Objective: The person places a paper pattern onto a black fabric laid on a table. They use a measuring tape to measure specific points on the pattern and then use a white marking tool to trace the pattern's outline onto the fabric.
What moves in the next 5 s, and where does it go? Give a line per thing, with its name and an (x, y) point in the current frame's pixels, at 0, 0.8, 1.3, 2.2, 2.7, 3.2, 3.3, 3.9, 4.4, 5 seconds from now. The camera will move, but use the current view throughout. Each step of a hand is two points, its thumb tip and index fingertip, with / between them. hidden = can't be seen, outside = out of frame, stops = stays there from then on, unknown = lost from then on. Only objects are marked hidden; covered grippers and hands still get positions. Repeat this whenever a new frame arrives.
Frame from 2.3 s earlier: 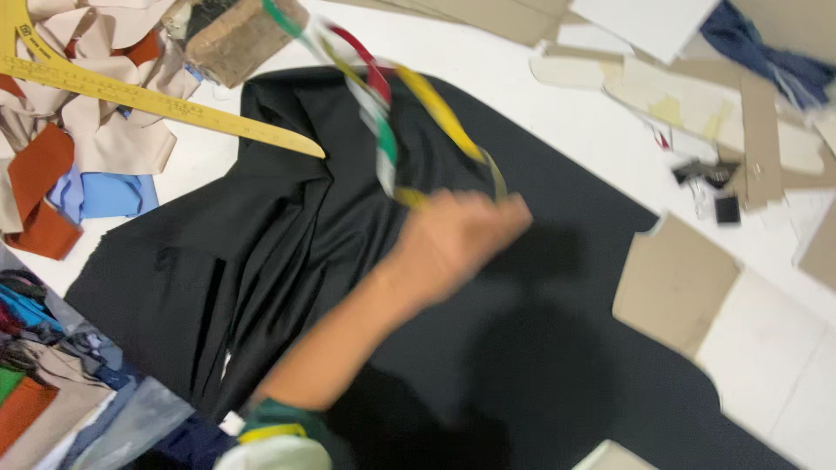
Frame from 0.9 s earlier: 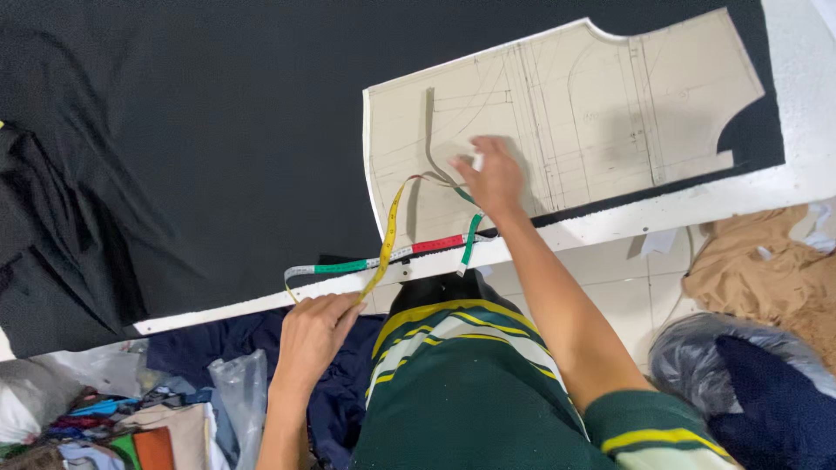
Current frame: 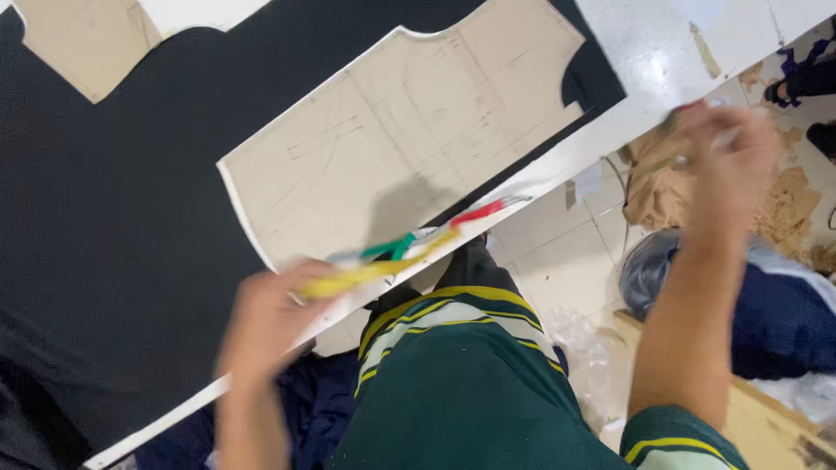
multicolored measuring tape: (405, 255) hidden hidden (671, 220) (641, 236) (638, 231) (631, 214) stops
beige paper bodice pattern: (398, 137) (398, 137) (398, 137) (427, 155) (424, 113) (411, 113) stops
white tailor's chalk: hidden hidden hidden hidden hidden (667, 114) (667, 114) (624, 64) (615, 67) (588, 92)
left hand: (343, 305)/(343, 284) (194, 267)/(195, 257) (268, 303)/(275, 291) (443, 192)/(415, 166) (467, 168)/(448, 137) (574, 156)/(561, 127) stops
right hand: (685, 125)/(694, 125) (827, 151)/outside unknown

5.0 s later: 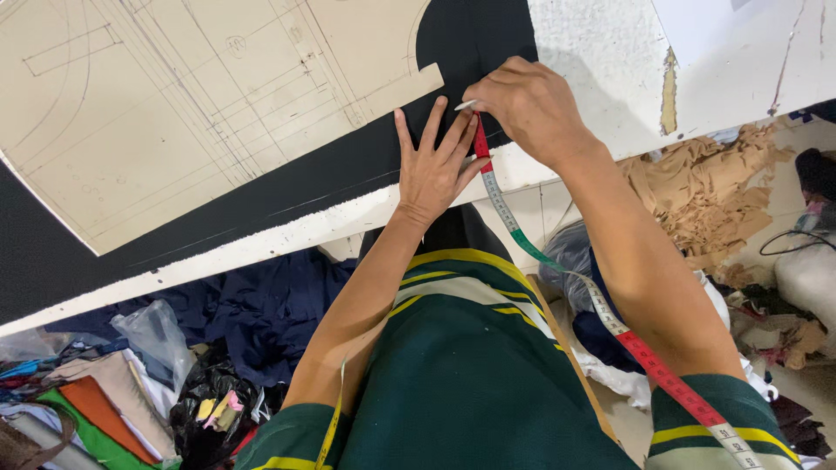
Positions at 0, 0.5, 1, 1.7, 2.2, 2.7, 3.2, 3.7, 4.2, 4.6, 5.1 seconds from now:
multicolored measuring tape: (522, 240) (527, 238) (505, 263) (373, 294) (300, 311) (264, 305) (255, 305) (250, 304) (246, 301) (242, 299) (237, 301)
beige paper bodice pattern: (199, 85) (199, 85) (199, 85) (198, 69) (213, 71) (298, 59) stops
white tailor's chalk: (466, 104) (613, 94) hidden hidden hidden hidden hidden (185, 255) (110, 239) (64, 241) (33, 258)
left hand: (489, 161)/(475, 119) (484, 161)/(473, 120) (467, 191)/(453, 152) (155, 243)/(120, 224) (169, 218)/(122, 191) (198, 243)/(172, 223) (199, 244)/(172, 220) (203, 246)/(176, 216) (202, 245)/(173, 214) (200, 245)/(171, 214) (197, 244)/(166, 214)
right hand: (475, 106)/(473, 95) (613, 102)/(598, 88) (481, 216)/(483, 219) (326, 252)/(329, 250) (258, 260)/(261, 256) (236, 263)/(240, 261) (222, 267)/(242, 265) (228, 230)/(240, 205) (180, 211)/(188, 187) (149, 211)/(143, 197) (123, 221)/(113, 216)

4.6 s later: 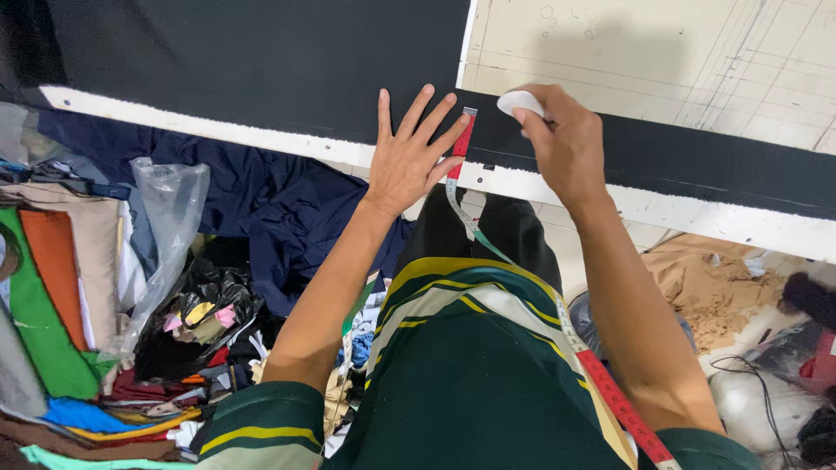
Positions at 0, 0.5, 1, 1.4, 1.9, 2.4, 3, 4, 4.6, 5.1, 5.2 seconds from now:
multicolored measuring tape: (481, 238) (481, 239) (479, 237) (771, 339) stops
beige paper bodice pattern: (673, 59) (673, 59) (673, 59) (673, 59) (693, 46) (702, 26) (690, 29) (690, 18) (681, 12) (716, 31) (729, 32)
white tailor's chalk: (520, 103) (485, 102) (478, 111) (729, 191) hidden hidden hidden hidden hidden hidden hidden
left hand: (465, 163)/(466, 118) (465, 161)/(468, 116) (462, 159)/(467, 114) (503, 274)/(506, 244) (574, 139)/(574, 77) (558, 153)/(548, 104) (554, 154)/(535, 109) (561, 150)/(532, 102) (560, 147)/(533, 97) (543, 132)/(508, 93) (531, 127)/(494, 91)
right hand: (517, 112)/(519, 95) (487, 106)/(486, 95) (498, 111)/(495, 102) (740, 196)/(743, 178) (721, 154)/(772, 133) (751, 176)/(806, 152) (799, 175)/outside (798, 176)/outside (797, 173)/outside (800, 188)/outside (801, 189)/outside

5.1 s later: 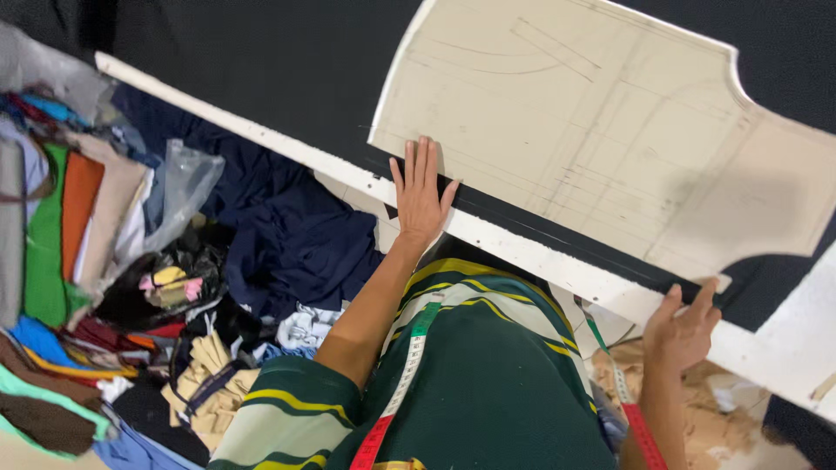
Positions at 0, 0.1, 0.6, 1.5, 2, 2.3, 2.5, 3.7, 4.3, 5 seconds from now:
beige paper bodice pattern: (601, 137) (609, 140) (604, 137) (617, 130) (595, 112) (603, 120) (607, 120) (638, 149) stops
white tailor's chalk: hidden hidden hidden hidden hidden hidden hidden (797, 267) (816, 182) (789, 234)
left hand: (458, 182)/(432, 142) (451, 176)/(423, 139) (447, 176)/(418, 142) (449, 175)/(420, 141) (421, 161)/(394, 127) (423, 163)/(395, 129) (422, 165)/(396, 131) (698, 240)/(758, 199) (695, 245)/(786, 184) (687, 246)/(767, 189)
right hand: (673, 288)/(716, 281) (676, 291)/(719, 285) (679, 293)/(724, 287) (680, 288)/(721, 283) (654, 279)/(698, 264) (659, 281)/(705, 265) (662, 281)/(703, 264) (800, 269)/(805, 260) (811, 188)/(826, 190) (781, 245)/(798, 243)

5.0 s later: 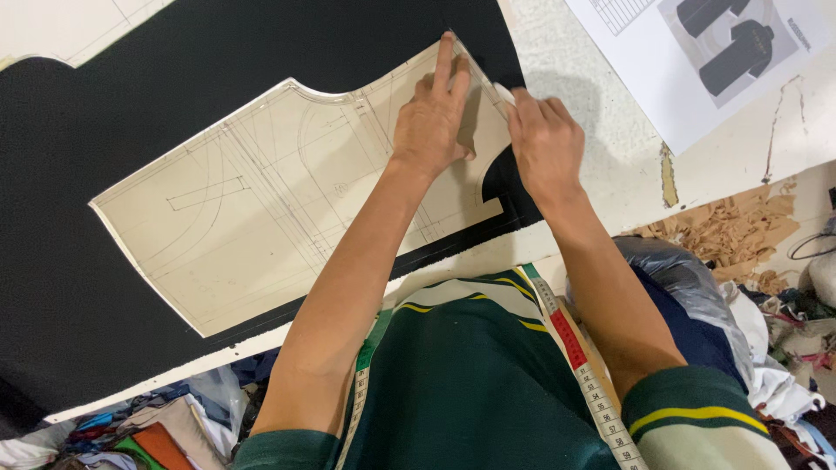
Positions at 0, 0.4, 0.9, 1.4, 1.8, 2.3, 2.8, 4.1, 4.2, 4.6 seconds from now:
white tailor's chalk: (504, 93) (567, 150) (502, 167) (569, 120) (542, 154) (492, 168) (495, 179) (560, 167) (542, 179) (509, 179)
left hand: (468, 160)/(465, 60) (463, 157)/(456, 72) (467, 152)/(494, 136) (456, 152)/(494, 135) (466, 158)/(495, 133) (461, 155)/(492, 128) (459, 159)/(490, 129) (456, 182)/(492, 120) stops
right hand: (510, 106)/(518, 93) (560, 155)/(568, 148) (504, 162)/(509, 159) (571, 111)/(577, 108) (547, 147)/(553, 145) (490, 169)/(505, 161) (492, 183)/(505, 172) (555, 174)/(565, 165) (542, 181)/(556, 175) (507, 185)/(520, 185)

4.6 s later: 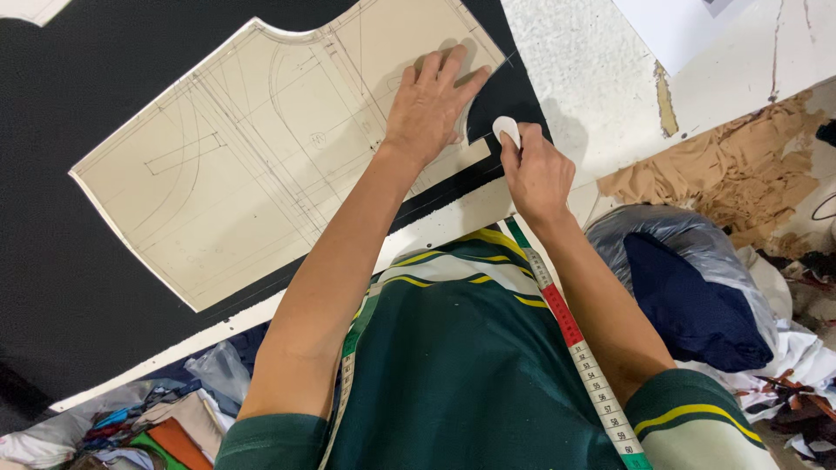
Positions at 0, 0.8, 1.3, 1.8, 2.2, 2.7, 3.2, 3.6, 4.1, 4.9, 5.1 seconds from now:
white tailor's chalk: (506, 131) (539, 184) (488, 98) (471, 80) (401, 8) outside outside outside outside outside outside
left hand: (453, 141)/(487, 68) (455, 141)/(487, 68) (440, 112)/(450, 69) (320, 72)/(296, 30) (302, 61)/(261, 16) (301, 53)/outside (298, 49)/outside (301, 47)/outside (303, 51)/outside (313, 39)/outside (315, 38)/outside
right hand: (504, 137)/(518, 137) (532, 184)/(546, 185) (490, 105)/(496, 82) (472, 88)/(475, 68) (399, 12)/(412, 1) outside outside outside outside outside outside

